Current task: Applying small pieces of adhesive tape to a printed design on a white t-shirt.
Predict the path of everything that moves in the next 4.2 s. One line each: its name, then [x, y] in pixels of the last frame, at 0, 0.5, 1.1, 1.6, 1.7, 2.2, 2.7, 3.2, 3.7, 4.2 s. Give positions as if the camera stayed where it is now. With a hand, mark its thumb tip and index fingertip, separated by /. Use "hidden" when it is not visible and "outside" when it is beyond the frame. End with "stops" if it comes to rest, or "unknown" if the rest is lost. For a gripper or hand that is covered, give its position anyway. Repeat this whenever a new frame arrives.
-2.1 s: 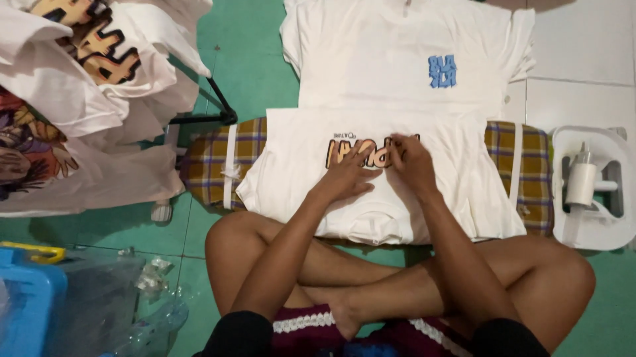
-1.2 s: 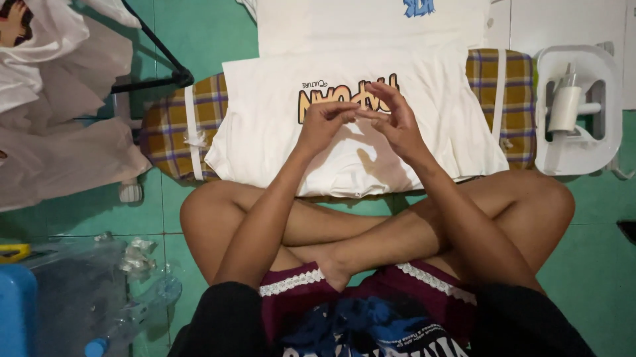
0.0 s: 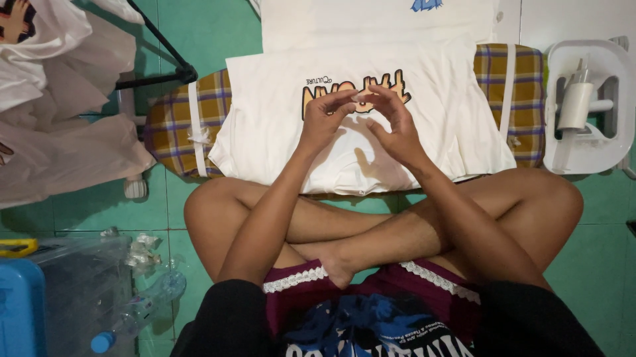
small piece of clear tape: [359, 96] [358, 98] [361, 95] [359, 96] [359, 98] [364, 96] [364, 99] [368, 107] stops
left hand: [358, 105]/[357, 89] [359, 104]/[358, 91] [357, 104]/[356, 93] [357, 104]/[355, 90] [359, 106]/[357, 92] [362, 106]/[361, 95] [364, 107]/[363, 94] [366, 114]/[368, 102] [371, 117]/[370, 109] [369, 114]/[371, 110]

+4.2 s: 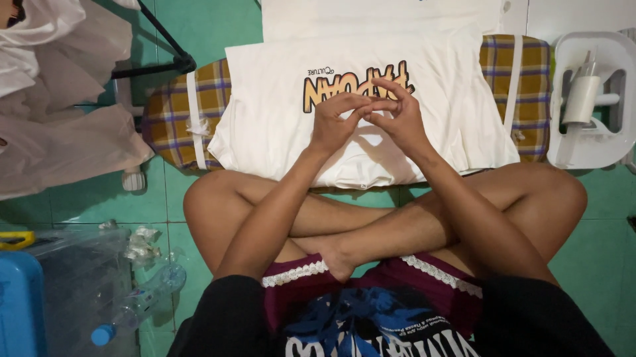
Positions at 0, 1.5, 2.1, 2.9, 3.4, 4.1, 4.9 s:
left hand: [372, 107]/[374, 102] [372, 108]/[367, 93] [370, 143]/[361, 90] [370, 142]/[362, 87] [370, 141]/[361, 87] [363, 125]/[350, 81] [359, 114]/[332, 71]
right hand: [364, 118]/[372, 79] [375, 107]/[371, 101] [366, 113]/[371, 89] [361, 113]/[368, 75] [365, 108]/[370, 79] [371, 106]/[385, 71] [369, 109]/[381, 72]

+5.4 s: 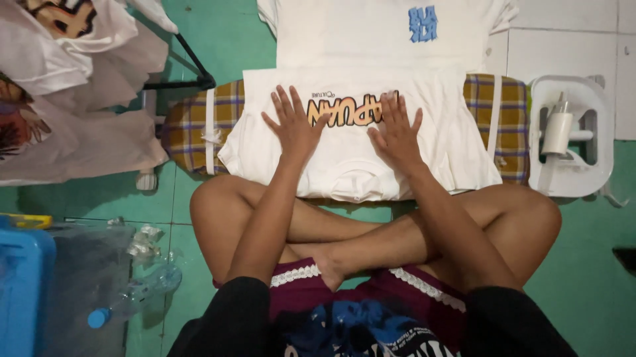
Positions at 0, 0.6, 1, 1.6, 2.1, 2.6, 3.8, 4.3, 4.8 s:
small piece of clear tape: hidden hidden hidden hidden hidden hidden [396, 107] [391, 111] [418, 110]
left hand: [330, 113]/[292, 88] [320, 113]/[276, 80] [296, 117]/[276, 80] [292, 120]/[274, 82] [308, 119]/[274, 82] [319, 116]/[276, 82] [325, 109]/[282, 82] [326, 106]/[301, 80] [296, 111]/[261, 86]
right hand: [370, 128]/[383, 96] [345, 144]/[351, 111] [284, 117]/[292, 87] [288, 113]/[298, 87] [309, 80]/[307, 83] [378, 96]/[374, 96] [392, 117]/[394, 95] [392, 123]/[394, 97] [423, 106]/[419, 105]

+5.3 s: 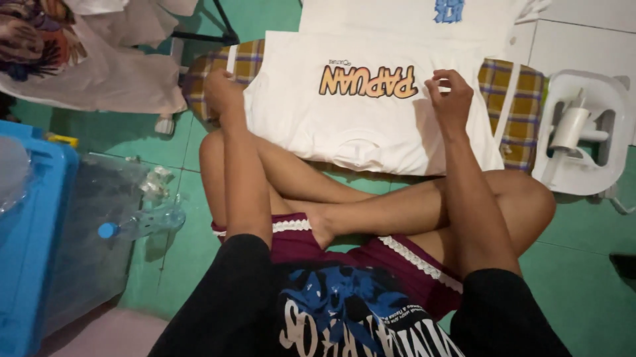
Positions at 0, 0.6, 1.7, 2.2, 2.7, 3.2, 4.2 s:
small piece of clear tape: [430, 80] [421, 86] [382, 93] [484, 98] [485, 87] [487, 117] [487, 117]
small piece of clear tape: [228, 77] [310, 80] [333, 59] [340, 61] [333, 66] [321, 51] [325, 52]
left hand: [231, 85]/[231, 79] [312, 75]/[311, 75] [328, 59]/[325, 61] [340, 67]/[334, 58] [336, 64]/[338, 66] [312, 55]/[316, 48] [323, 58]/[314, 39]
right hand: [425, 80]/[434, 78] [426, 89]/[419, 82] [375, 90]/[380, 96] [476, 101]/[499, 73] [472, 98]/[477, 86] [336, 54]/[335, 55] [324, 57]/[333, 47]

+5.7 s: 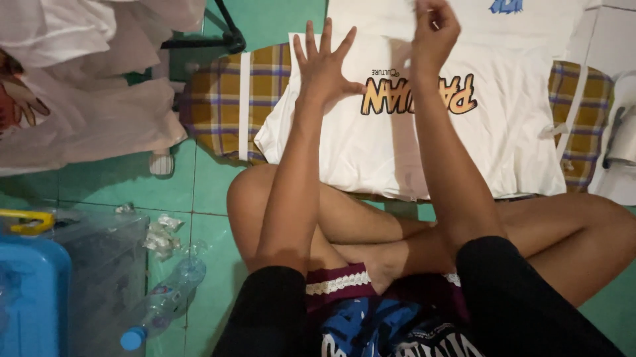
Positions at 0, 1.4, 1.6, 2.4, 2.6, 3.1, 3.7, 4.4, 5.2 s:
small piece of clear tape: [416, 10] [362, 63] [365, 63] [414, 30] [369, 55] [360, 60] [364, 66] [366, 61] [592, 128]
left hand: [370, 90]/[354, 28] [369, 93]/[354, 27] [368, 90]/[354, 27] [368, 93]/[350, 24] [370, 96]/[352, 26] [366, 90]/[352, 26] [368, 93]/[351, 26] [369, 92]/[350, 26] [348, 50]/[350, 34]
right hand: outside/[417, 8] [370, 81]/[366, 77] [365, 72]/[364, 61] [407, 39]/[407, 27] [374, 48]/[378, 74] [364, 73]/[367, 62] [364, 68]/[362, 65] [364, 63]/[363, 62] [600, 118]/[603, 119]

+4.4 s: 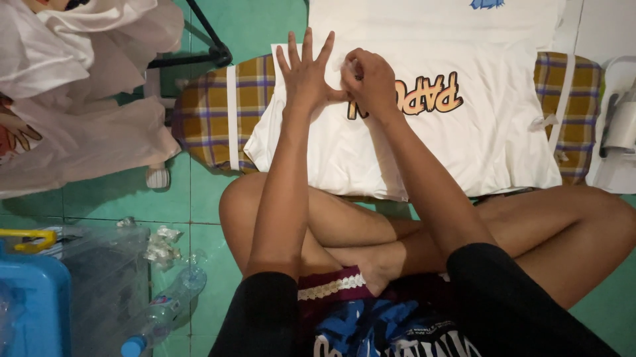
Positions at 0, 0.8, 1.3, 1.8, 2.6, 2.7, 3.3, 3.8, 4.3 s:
small piece of clear tape: [349, 65] [584, 116] [540, 118] [575, 114] [579, 116] [584, 92] [563, 23] [576, 32] [482, 112]
left hand: [356, 95]/[332, 32] [330, 56]/[332, 40] [360, 93]/[341, 62] [349, 93]/[339, 62] [350, 87]/[339, 61] [350, 86]/[339, 60] [347, 88]/[336, 65] [346, 87]/[337, 64] [372, 123]/[372, 105]
right hand: [347, 68]/[347, 67] [591, 106]/[594, 106] [536, 127]/[537, 114] [575, 109]/[582, 114] [580, 126]/[594, 114] [582, 91]/[598, 87] [566, 16]/[574, 7] [588, 26]/[588, 24] [486, 111]/[487, 108]

